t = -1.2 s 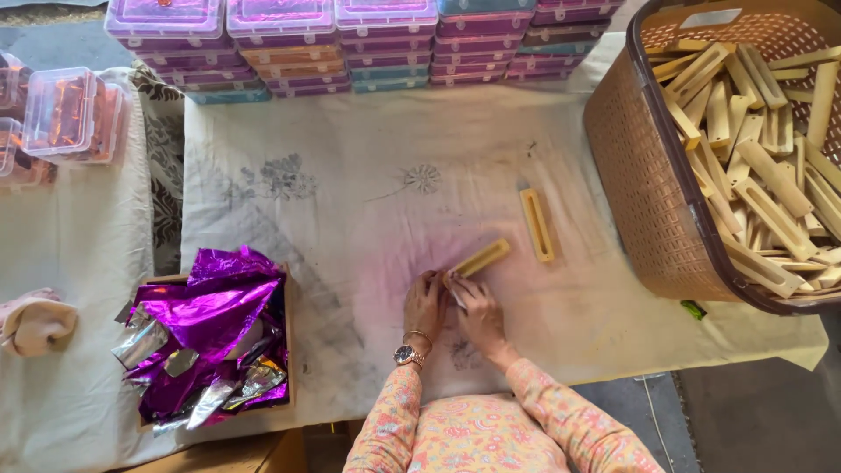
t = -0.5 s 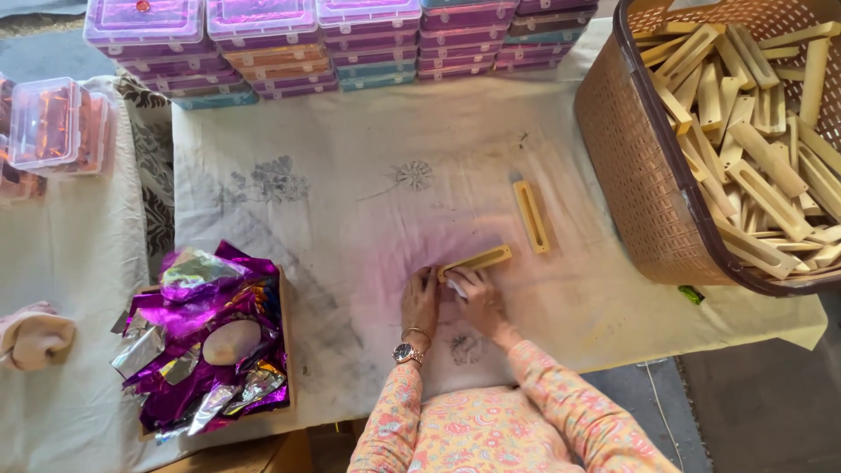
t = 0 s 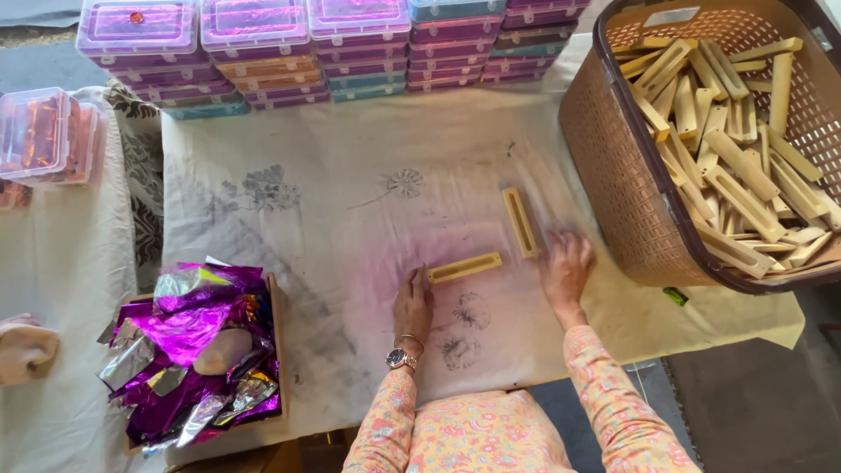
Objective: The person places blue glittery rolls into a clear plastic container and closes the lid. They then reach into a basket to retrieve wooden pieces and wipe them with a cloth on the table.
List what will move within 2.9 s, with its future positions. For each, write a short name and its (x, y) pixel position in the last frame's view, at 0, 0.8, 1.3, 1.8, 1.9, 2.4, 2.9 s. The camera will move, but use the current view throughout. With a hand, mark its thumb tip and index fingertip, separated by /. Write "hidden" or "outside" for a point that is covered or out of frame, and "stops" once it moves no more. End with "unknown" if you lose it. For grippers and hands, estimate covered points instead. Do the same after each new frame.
slotted wooden piece: (520, 222) (485, 275) (467, 269) (465, 268) stops
small pink-stained cloth: (562, 236) (573, 253) stops
left hand: (427, 290)/(421, 265) (451, 293)/(441, 261) (446, 283)/(445, 264) (440, 285)/(442, 264) (438, 285)/(438, 264) (431, 284)/(428, 258) (401, 318)/(385, 282)
right hand: (539, 255)/(546, 233) (514, 253)/(502, 258) (493, 278)/(490, 250) (496, 274)/(488, 254) (495, 275)/(488, 255) (490, 277)/(485, 259) (491, 286)/(493, 238)

